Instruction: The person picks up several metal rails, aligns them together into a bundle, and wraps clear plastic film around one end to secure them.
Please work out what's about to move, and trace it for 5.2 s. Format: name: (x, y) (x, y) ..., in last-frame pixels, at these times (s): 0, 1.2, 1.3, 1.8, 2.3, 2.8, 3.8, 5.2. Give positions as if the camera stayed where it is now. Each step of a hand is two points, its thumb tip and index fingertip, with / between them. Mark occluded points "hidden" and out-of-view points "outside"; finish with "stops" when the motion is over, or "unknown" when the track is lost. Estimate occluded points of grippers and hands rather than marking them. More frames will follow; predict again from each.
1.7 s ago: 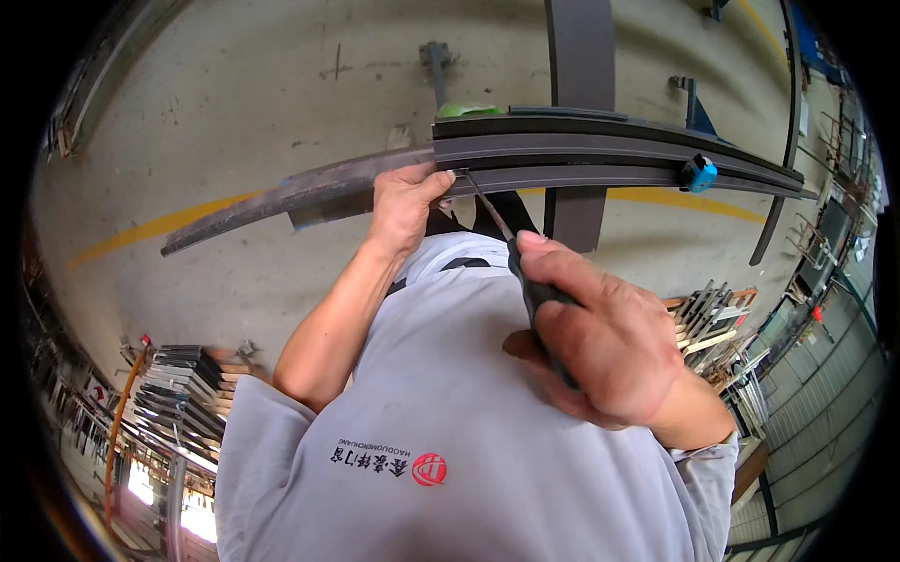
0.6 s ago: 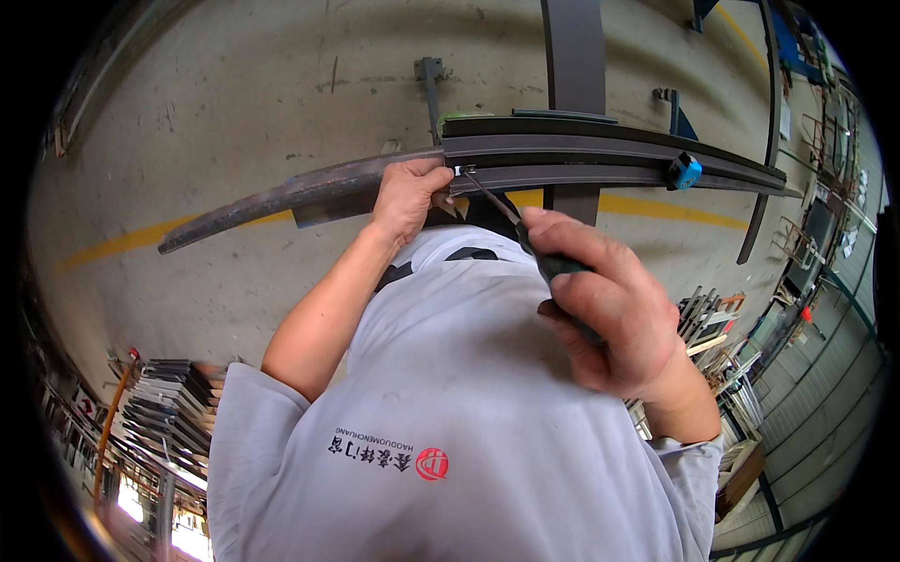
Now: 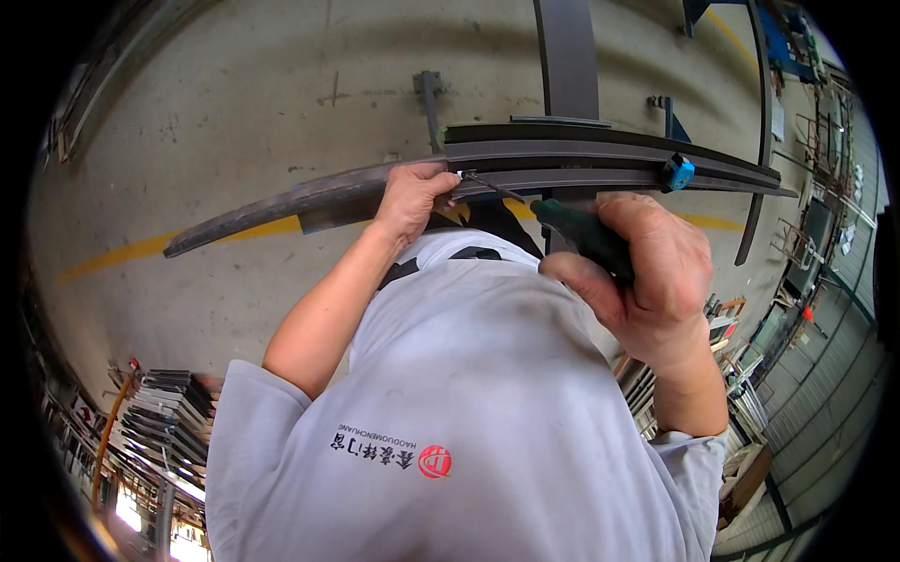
dark green-handled screwdriver: (555, 222) (522, 242) (538, 236) (535, 267) (542, 250) (532, 241) (498, 215) (705, 149)
dark grooved track rail: (619, 159) (621, 153) (621, 151) (604, 154) (607, 143) (608, 155) (641, 154) (567, 133)
left hand: (456, 176)/(462, 183) (454, 176)/(463, 180) (455, 174)/(461, 181) (452, 176)/(453, 185) (449, 180)/(456, 177) (456, 177)/(455, 185) (473, 175)/(478, 177) (427, 170)/(415, 172)
right hand: (588, 265)/(601, 224) (550, 288)/(557, 251) (550, 280)/(567, 245) (532, 296)/(546, 266) (522, 272)/(564, 252) (557, 302)/(547, 279) (565, 271)/(563, 264) (693, 165)/(700, 158)

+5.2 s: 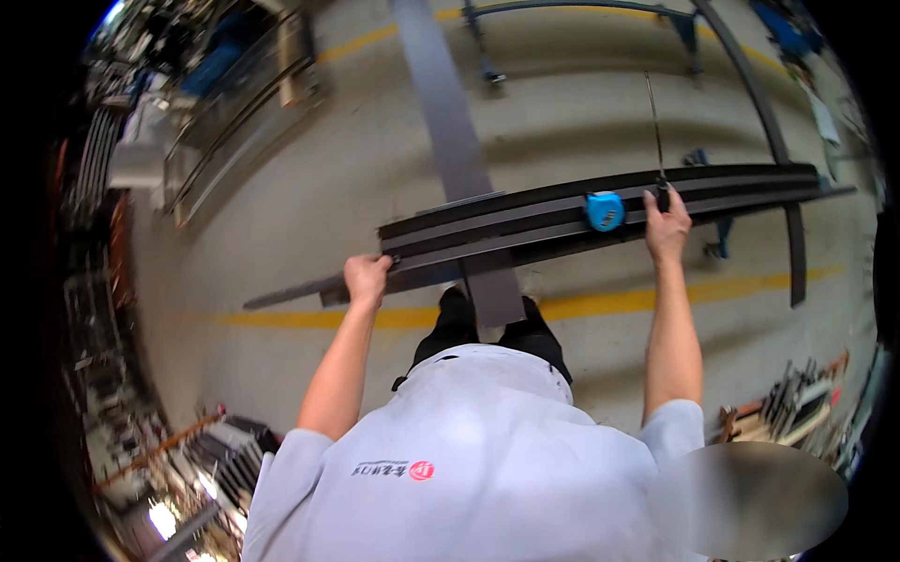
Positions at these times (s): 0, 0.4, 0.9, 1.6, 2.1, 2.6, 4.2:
dark green-handled screwdriver: (660, 169) (645, 171) (592, 169) (620, 392) (673, 416) (802, 389) hidden
blue tape measure: (605, 211) (605, 211) (602, 205) (607, 418) (658, 433) (799, 397) hidden
dark grooved track rail: (591, 218) (589, 207) (588, 189) (625, 176) (770, 172) stops
left hand: (386, 262)/(382, 264) (392, 263)/(388, 265) (403, 248)/(403, 251) (387, 262)/(382, 267) (699, 335)/(690, 338) (798, 373)/(798, 367) unknown
right hand: (649, 194)/(661, 183) (641, 194)/(658, 180) (598, 210)/(617, 188) (597, 416)/(607, 418) (649, 430)/(648, 430) (791, 401)/(789, 396) unknown

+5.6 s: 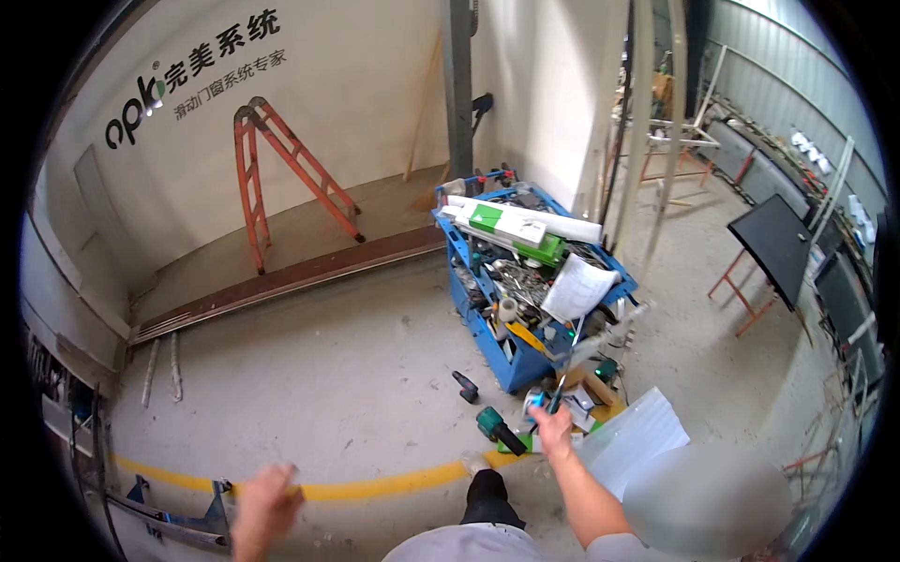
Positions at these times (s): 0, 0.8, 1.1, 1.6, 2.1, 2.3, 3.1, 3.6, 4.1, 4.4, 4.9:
left hand: (302, 501)/(293, 480) outside outside outside outside outside unknown

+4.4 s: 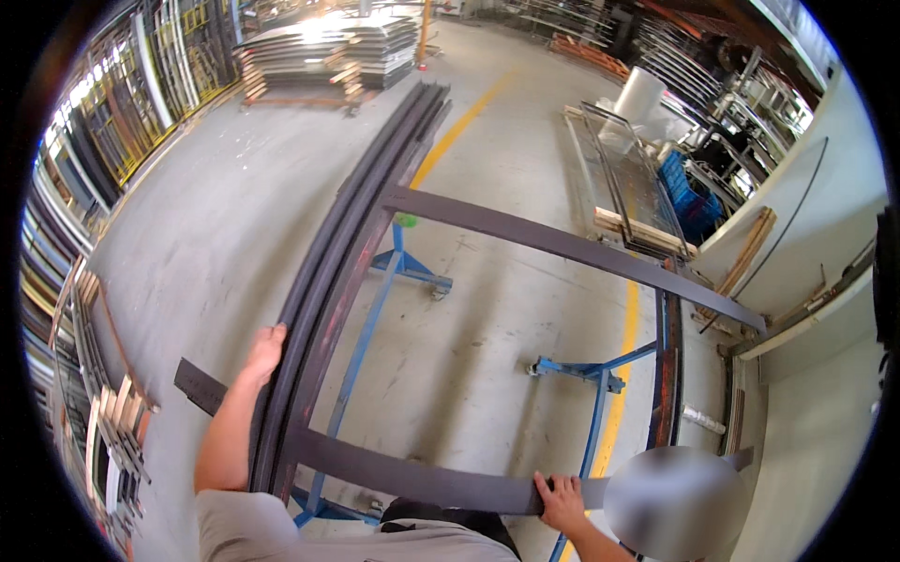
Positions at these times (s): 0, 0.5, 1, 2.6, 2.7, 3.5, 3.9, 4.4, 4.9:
dark grooved track rail: (316, 288) (416, 281) (556, 339) (538, 357) (536, 359) (532, 367) (526, 366) (519, 366) (611, 273)
flat dark metal strip: (471, 492) (501, 369) (482, 322) (482, 289) (481, 289) (478, 303) (479, 300) (481, 307) (591, 342)
left hand: (280, 325)/(284, 341) (334, 367)/(326, 384) (497, 397)/(479, 411) (481, 385)/(455, 398) (480, 386)/(454, 399) (472, 392)/(445, 402) (469, 392)/(441, 398) (463, 397)/(436, 403) (434, 374)/(414, 379)
right hand: (542, 510)/(538, 476) (571, 384)/(577, 380) (568, 325)/(567, 320) (575, 286)/(558, 292) (573, 286)/(556, 293) (567, 303)/(550, 314) (572, 293)/(550, 310) (574, 305)/(554, 310) (538, 359)/(539, 335)

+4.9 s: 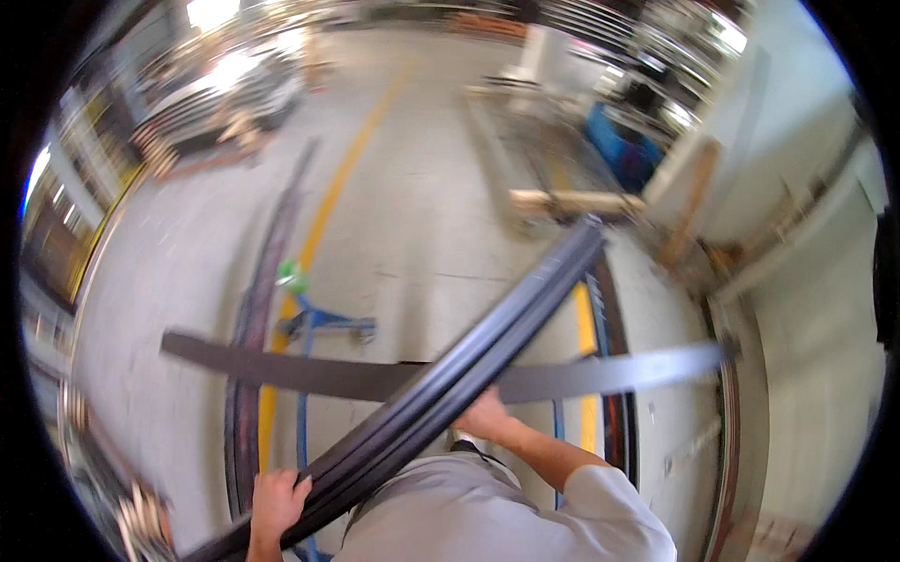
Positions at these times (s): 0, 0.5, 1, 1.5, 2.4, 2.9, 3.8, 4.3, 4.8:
dark grooved track rail: (415, 414) (658, 415) (649, 406) (656, 378) (575, 388) (564, 415) outside stops
flat dark metal strip: (513, 384) (583, 397) (732, 365) (732, 365) (732, 365) (732, 365) hidden hidden hidden
left hand: (309, 483)/(294, 487) (367, 408)/(349, 405) (407, 373)/(395, 372) (415, 364)/(409, 361) (423, 365)/(413, 363) (421, 352)/(413, 348) outside unknown
right hand: (448, 420)/(446, 392) (504, 410)/(491, 403) (553, 402)/(541, 400) (552, 402)/(540, 414) (558, 402)/(549, 408) (537, 414)/(526, 427) outside outside unknown

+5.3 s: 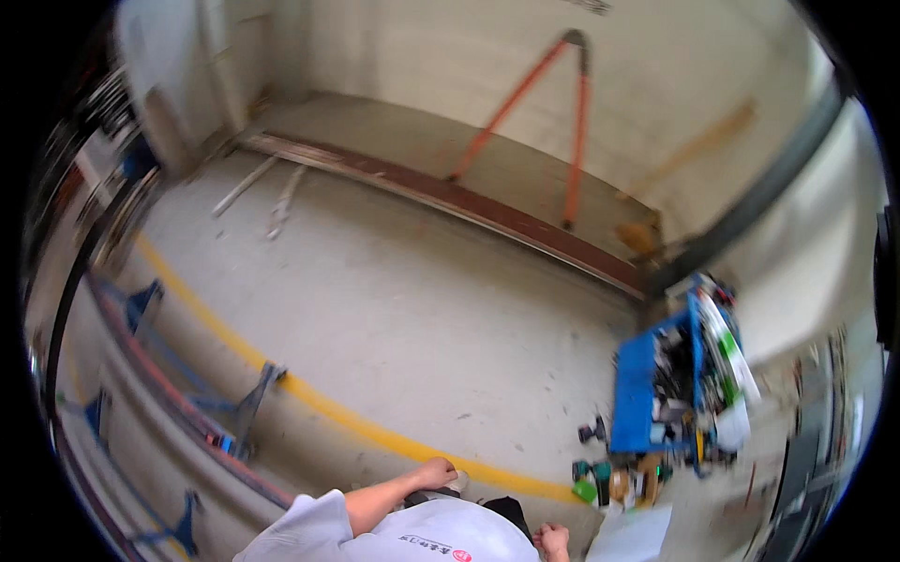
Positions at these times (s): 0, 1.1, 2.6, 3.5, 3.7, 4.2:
thin silver metal rail: hidden (302, 143) (309, 154) (252, 142) (218, 175) (282, 425)
left hand: (450, 470)/(447, 470) (317, 280)/(318, 290) (294, 174)/(300, 172) (404, 248)/(414, 252) (353, 293)/(364, 297) (284, 475)/(257, 460)
right hand: (542, 525)/(539, 527) (405, 199)/(406, 203) (329, 175)/(331, 174) (260, 153)/(268, 156) (237, 182)/(247, 180) (252, 321)/(252, 313)

